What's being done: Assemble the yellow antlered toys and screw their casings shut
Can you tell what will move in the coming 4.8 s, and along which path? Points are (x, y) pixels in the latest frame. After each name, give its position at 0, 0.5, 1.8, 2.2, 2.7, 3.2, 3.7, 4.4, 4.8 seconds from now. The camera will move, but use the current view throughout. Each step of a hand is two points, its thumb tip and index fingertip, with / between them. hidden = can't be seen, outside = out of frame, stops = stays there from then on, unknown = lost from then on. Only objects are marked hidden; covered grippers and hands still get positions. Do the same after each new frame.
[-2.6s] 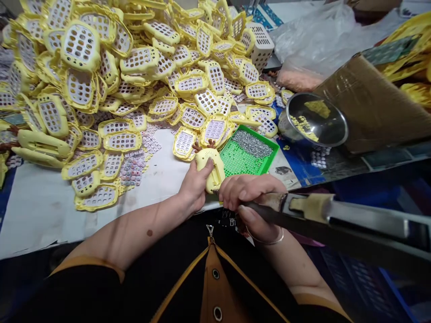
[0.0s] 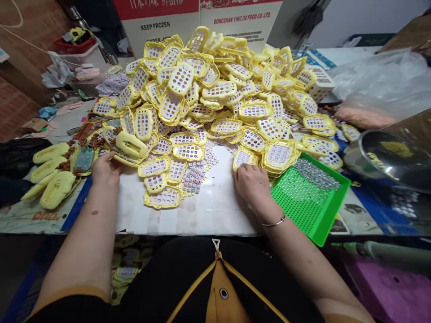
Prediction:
yellow antlered back casing with circuit board: (125, 159) (122, 168) (210, 202) (212, 206) (190, 187) (210, 183) (216, 185) (219, 196) (223, 198)
yellow front casing with keypad: (244, 160) (228, 190) (226, 198) (229, 205) (229, 196) (214, 187) (217, 189) (216, 203) (219, 205)
left hand: (113, 152)/(113, 152) (127, 163)/(120, 159) (215, 204)/(217, 191) (214, 210)/(217, 196) (177, 173)/(198, 173) (219, 190)/(209, 168) (231, 190)/(220, 170) (221, 187)/(216, 178) (223, 188)/(216, 181)
right hand: (236, 171)/(238, 174) (233, 214)/(226, 208) (239, 196)/(216, 195) (243, 210)/(220, 199) (241, 210)/(222, 195) (216, 208)/(214, 182) (214, 209)/(213, 182) (217, 207)/(218, 202) (225, 204)/(223, 207)

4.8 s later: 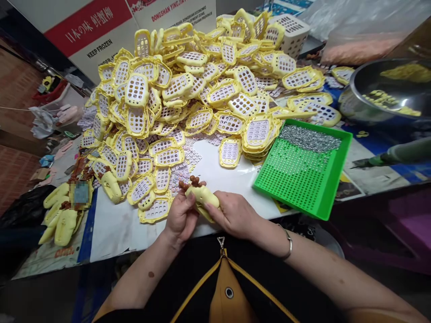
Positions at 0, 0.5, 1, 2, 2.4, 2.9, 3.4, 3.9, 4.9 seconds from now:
electric screwdriver: (405, 153) (405, 153) (405, 153) (405, 153) (405, 153) (405, 153) outside outside hidden
yellow antlered back casing with circuit board: (203, 199) (205, 197) (216, 199) (210, 193) (204, 184) (209, 196) (255, 202) (279, 191) (282, 191)
yellow front casing with keypad: (205, 206) (205, 201) (216, 203) (212, 199) (202, 188) (209, 203) hidden hidden hidden
left hand: (196, 192)/(194, 184) (210, 199)/(204, 192) (212, 208)/(218, 197) (204, 198)/(206, 192) (205, 191)/(210, 188) (213, 203)/(215, 195) (259, 195)/(265, 188) (294, 181)/(287, 177) (302, 185)/(292, 177)
right hand: (204, 206)/(210, 206) (214, 203)/(207, 195) (215, 203)/(219, 192) (217, 201)/(221, 190) (203, 205)/(210, 205) (209, 211)/(223, 209) outside (388, 153)/(400, 136) outside

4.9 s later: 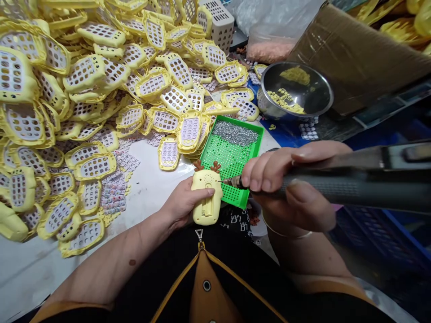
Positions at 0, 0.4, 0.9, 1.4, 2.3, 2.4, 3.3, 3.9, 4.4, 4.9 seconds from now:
electric screwdriver: (347, 179) (335, 167) (348, 185) (340, 140) (323, 146) (321, 147) (344, 184) (338, 139) (353, 167) (358, 212)
yellow antlered back casing with circuit board: (206, 196) (207, 196) (206, 196) (207, 196) (207, 198) (207, 198) (206, 197) (205, 186) (198, 177) (198, 179)
left hand: (218, 190)/(216, 180) (221, 190)/(217, 181) (220, 189)/(218, 182) (221, 187)/(219, 180) (223, 191)/(219, 182) (223, 192)/(218, 183) (222, 192)/(219, 186) (211, 185)/(214, 176) (200, 172)/(200, 166) (204, 173)/(201, 169)
right hand: (292, 190)/(309, 164) (242, 187)/(252, 172) (278, 194)/(284, 173) (254, 150)/(260, 138) (250, 166)/(257, 149) (249, 167)/(257, 149) (263, 195)/(273, 181) (253, 149)/(260, 138) (286, 169)/(296, 154) (265, 212)/(276, 196)

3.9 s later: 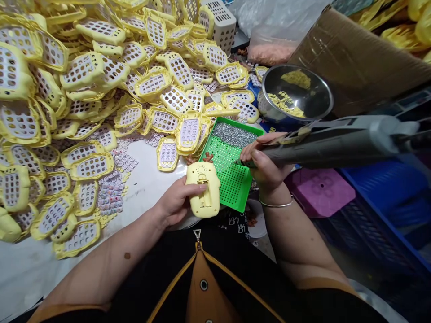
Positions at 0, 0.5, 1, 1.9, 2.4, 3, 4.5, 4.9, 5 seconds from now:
electric screwdriver: (340, 145) (356, 177) (363, 228) (355, 165) (330, 150) (348, 249) (343, 197) hidden hidden
yellow antlered back casing with circuit board: (203, 188) (197, 179) (197, 181) (198, 180) (198, 178) (191, 176) (198, 179) (188, 188) (185, 202)
left hand: (209, 188)/(212, 179) (199, 174)/(199, 168) (203, 176)/(200, 170) (204, 173)/(198, 167) (201, 173)/(197, 166) (196, 169)/(190, 162) (206, 184)/(201, 169) (194, 186)/(181, 165) (195, 205)/(184, 170)
right hand: (253, 152)/(260, 142) (287, 176)/(297, 161) (265, 220)/(277, 205) (258, 165)/(269, 153) (249, 157)/(255, 146) (237, 232)/(246, 216) (254, 199)/(259, 181) (298, 221)/(306, 198) (331, 237)/(344, 211)

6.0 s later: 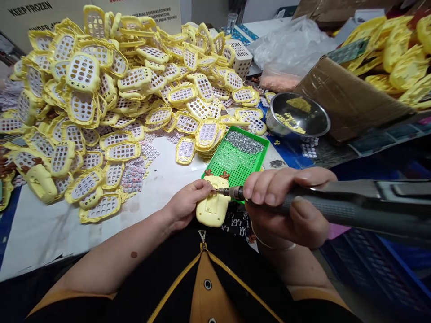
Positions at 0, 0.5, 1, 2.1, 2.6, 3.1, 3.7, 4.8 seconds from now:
electric screwdriver: (350, 204) (342, 198) (312, 216) (281, 234) (350, 252) (340, 202) hidden hidden
yellow antlered back casing with circuit board: (213, 201) (211, 199) (198, 176) (200, 178) (173, 177) (136, 204) (118, 224) hidden
bunch of yellow antlered back casings: hidden hidden hidden hidden outside outside outside (2, 241)
left hand: (218, 184)/(211, 191) (218, 187)/(212, 192) (201, 174)/(197, 161) (203, 180)/(205, 165) (161, 165)/(173, 162) (113, 176)/(141, 193) (85, 205)/(111, 193) (4, 245)/outside
right hand: (298, 203)/(305, 187) (289, 199)/(299, 184) (266, 217)/(276, 198) (214, 222)/(224, 220) (272, 218)/(293, 207) (151, 240)/(149, 212) (143, 239)/(139, 223) (23, 208)/outside

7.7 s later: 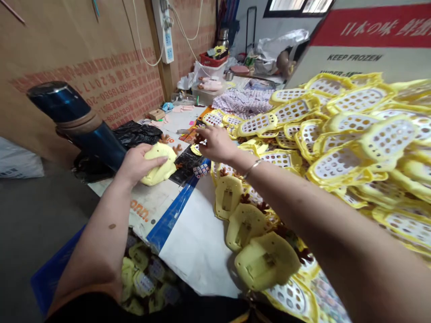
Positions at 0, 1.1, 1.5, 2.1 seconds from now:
pair of yellow back casings: (159, 163) (271, 200) (280, 192) (389, 257)
brown plastic antlers: (200, 139) (361, 292) (376, 304) outside
left hand: (168, 157)/(161, 152) (303, 212)/(275, 189) (313, 198)/(287, 174) outside
right hand: (201, 146)/(197, 136) (367, 302)/(344, 271) outside/(399, 308) outside

